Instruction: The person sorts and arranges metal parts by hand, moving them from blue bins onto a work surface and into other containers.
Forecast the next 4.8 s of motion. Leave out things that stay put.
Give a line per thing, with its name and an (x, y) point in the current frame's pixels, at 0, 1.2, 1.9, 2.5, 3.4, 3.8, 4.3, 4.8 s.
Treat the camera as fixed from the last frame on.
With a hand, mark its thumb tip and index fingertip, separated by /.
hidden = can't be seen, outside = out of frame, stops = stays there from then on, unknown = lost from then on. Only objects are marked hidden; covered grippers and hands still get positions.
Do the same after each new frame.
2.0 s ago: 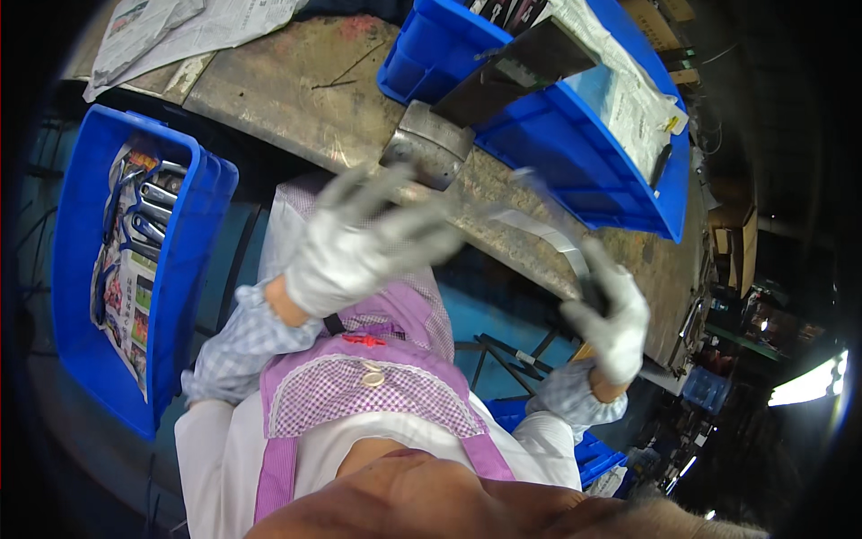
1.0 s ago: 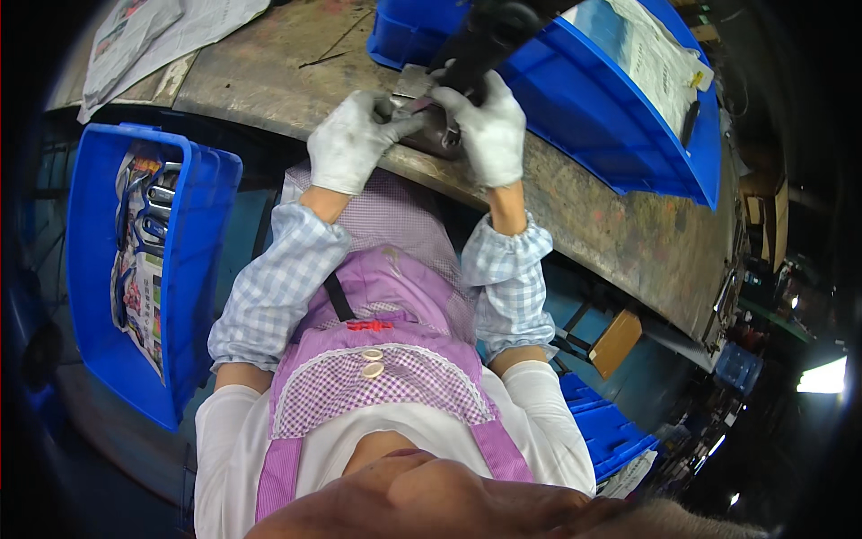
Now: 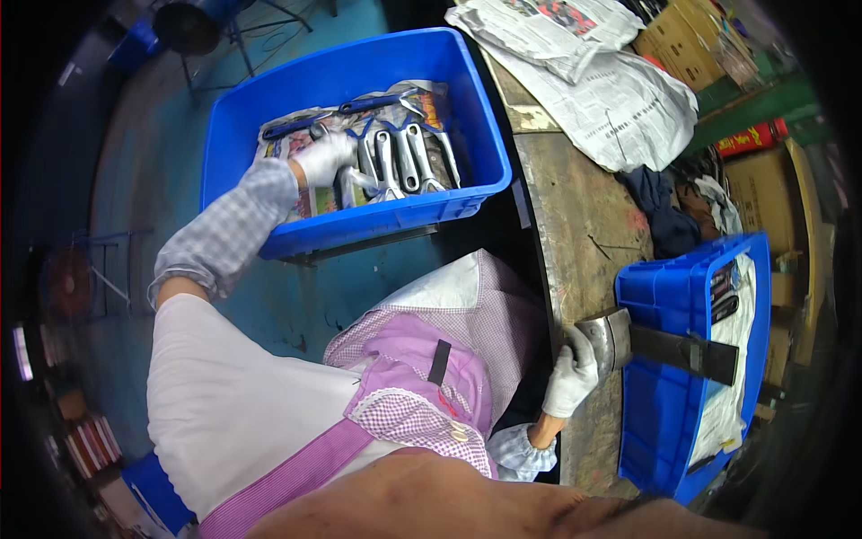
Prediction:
black and chrome pan handle: hidden (640, 381) (635, 326) (597, 356) (297, 154) (395, 158) hidden hidden
black and chrome pan handle: hidden hidden hidden hidden hidden (709, 312) (715, 295) (646, 384)
left hand: (336, 169)/(345, 165) (530, 289)/(543, 281) (590, 324)/(583, 308) (591, 332)/(569, 342) (315, 178)/(301, 172) (420, 154)/(419, 144) (548, 261)/(546, 250) (530, 319)/(542, 318)
right hand: (566, 348)/(566, 329) (641, 374)/(638, 373) (625, 347)/(632, 344) (601, 347)/(605, 334) (573, 392)/(568, 379) (717, 327)/(718, 300) (703, 295)/(720, 294) (636, 368)/(637, 365)

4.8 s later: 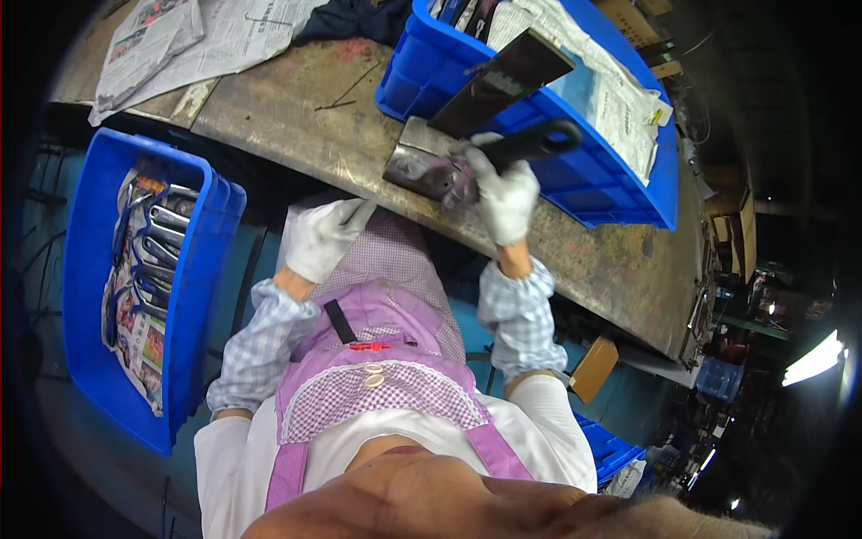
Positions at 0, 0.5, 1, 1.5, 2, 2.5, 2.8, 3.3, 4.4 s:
black and chrome pan handle: (504, 152) (459, 118) (408, 201) (164, 312) hidden hidden hidden hidden hidden
black and chrome pan handle: hidden hidden hidden hidden (526, 27) (495, 172) (467, 129) (446, 105) (160, 326)
left hand: (356, 217)/(361, 205) (419, 172)/(390, 167) (367, 204)/(384, 193) (160, 347)/(162, 340) (164, 326)/(163, 304) (319, 261)/(334, 248) (365, 198)/(367, 185) (412, 170)/(378, 168) (165, 344)/(153, 339)
right hand: (476, 152)/(477, 147) (468, 170)/(477, 153) (389, 191)/(379, 175) (510, 14)/outside (546, 26)/(534, 5) (471, 168)/(466, 167) (433, 151)/(434, 140) (437, 182)/(451, 170) (577, 88)/(559, 101)

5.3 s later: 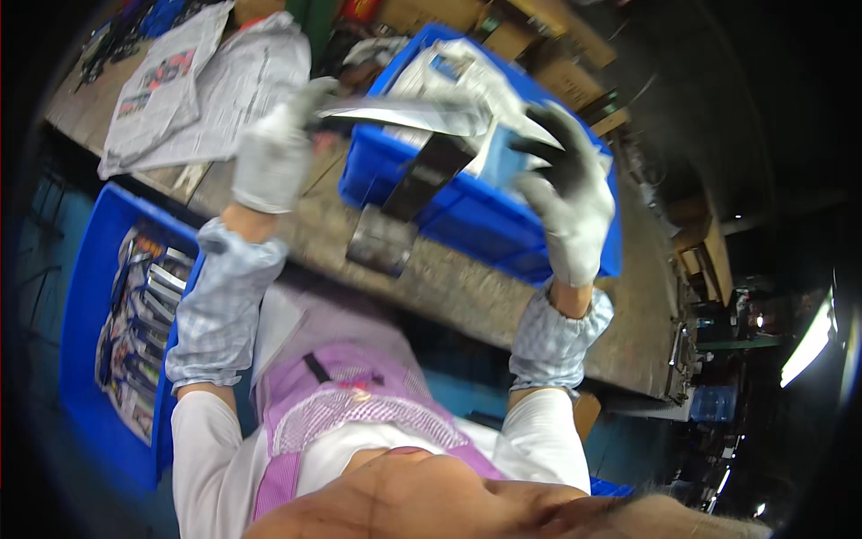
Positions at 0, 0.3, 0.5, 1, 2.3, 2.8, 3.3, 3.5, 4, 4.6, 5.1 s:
black and chrome pan handle: (404, 115) (403, 267) (421, 226) (410, 198) (151, 376) hidden hidden hidden hidden hidden hidden
newspaper sheet with blue photo: (482, 115) (482, 115) (482, 115) (482, 115) (482, 115) (500, 127) (515, 126) (518, 124) (618, 122) (243, 50) (273, 75)
left hand: (328, 129)/(341, 100) (362, 288)/(356, 289) (342, 272)/(341, 273) (375, 254)/(345, 252) (148, 411)/(141, 390) (194, 263)/(200, 246) (437, 138)/(484, 77) (453, 120)/(500, 97) (569, 37)/(592, 46) (182, 118)/(196, 95) (295, 112)/(298, 88)
right hand: (475, 180)/(502, 122) (369, 273)/(371, 263) (392, 235)/(395, 233) (394, 267)/(411, 256) (482, 222)/(470, 215) (485, 202)/(482, 194) (534, 161)/(537, 151) (530, 160)/(534, 147) (629, 152)/(640, 129) (364, 58)/(355, 46) (459, 87)/(462, 78)

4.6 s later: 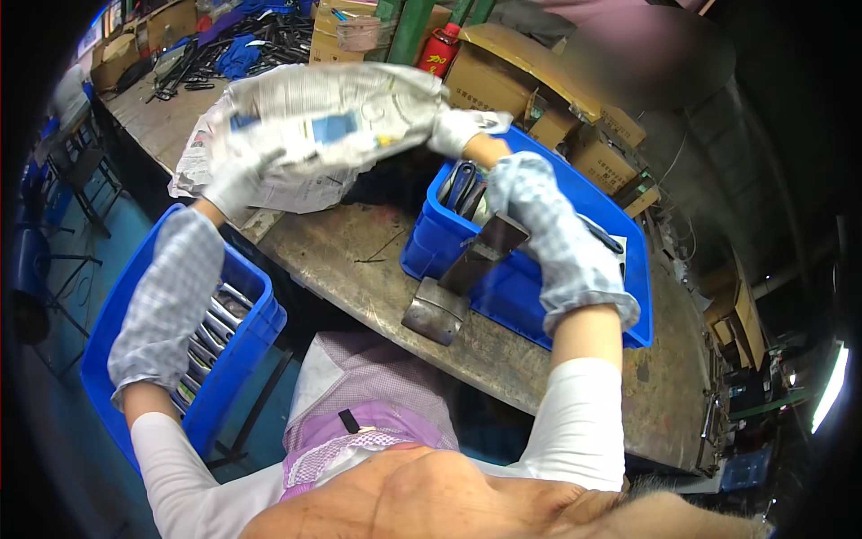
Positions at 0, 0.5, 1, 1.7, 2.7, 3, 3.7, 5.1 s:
black and chrome pan handle: hidden (498, 162) (507, 164) (454, 349) (453, 272) (347, 378) (135, 445) hidden
newspaper sheet with blue photo: (330, 119) (352, 146) (331, 185) stops
left hand: (269, 165)/(285, 148) (369, 185)/(372, 163) (390, 186)/(391, 176) (416, 313)/(434, 283) (422, 315)/(397, 313) (364, 352)/(369, 357) (145, 411)/(138, 403) (389, 321)/(389, 311)
right hand: (433, 145)/(425, 133) (512, 178)/(513, 170) (520, 189)/(529, 185) (450, 334)/(445, 297) (439, 311)/(453, 293) (372, 335)/(357, 325) (385, 369)/(371, 359) (450, 307)/(448, 307)

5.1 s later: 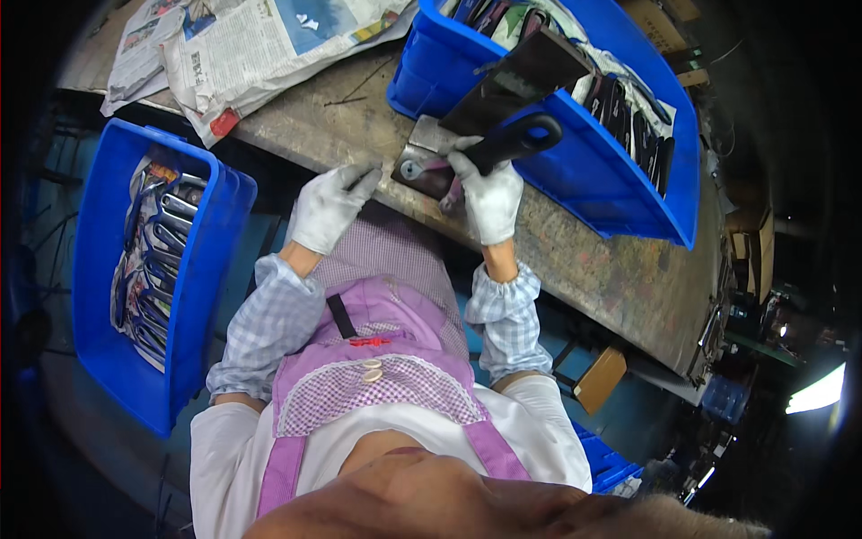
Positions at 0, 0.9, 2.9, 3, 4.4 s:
black and chrome pan handle: (490, 151) (463, 107) (130, 161) (136, 168) (115, 292)
newspaper sheet with blue photo: (296, 27) (296, 27) (116, 278) (126, 261) (166, 221)
left hand: (372, 178)/(372, 165) (417, 165)/(381, 164) (177, 321)/(177, 314) (184, 317)/(181, 312) (197, 339)/(189, 328)
right hand: (454, 158)/(451, 157) (447, 167)/(471, 142) (173, 170)/(183, 161) (159, 185)/(173, 171) (311, 131)/(318, 134)

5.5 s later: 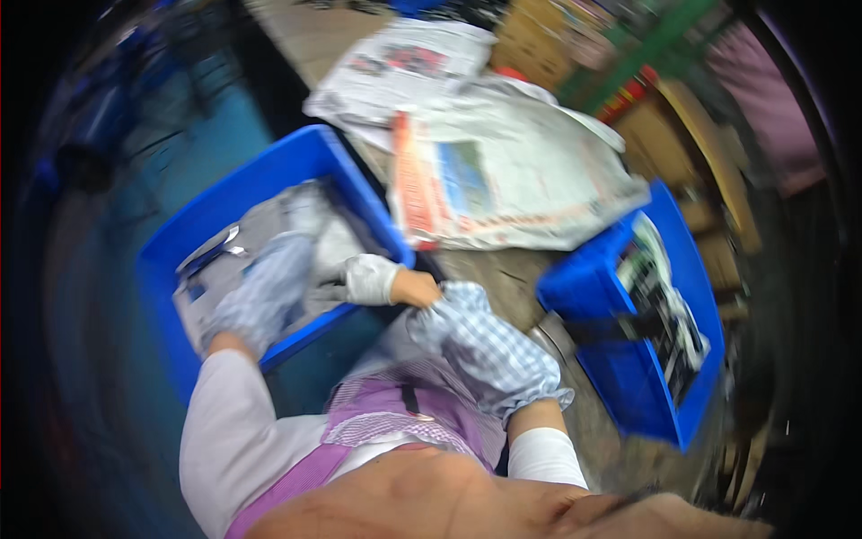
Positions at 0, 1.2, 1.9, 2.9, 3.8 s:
black and chrome pan handle: hidden (679, 450) (599, 347) (336, 231) hidden
newspaper sheet with blue photo: (269, 263) (300, 257) stops
left hand: (329, 205)/(315, 191) (521, 365)/(541, 351) (521, 352)/(533, 345) (346, 253)/(334, 238) (343, 203)/(351, 186)
right hand: (325, 298)/(323, 287) (687, 452)/(702, 453) (574, 355)/(577, 355) (574, 397)/(583, 385) (714, 370)/(717, 349)

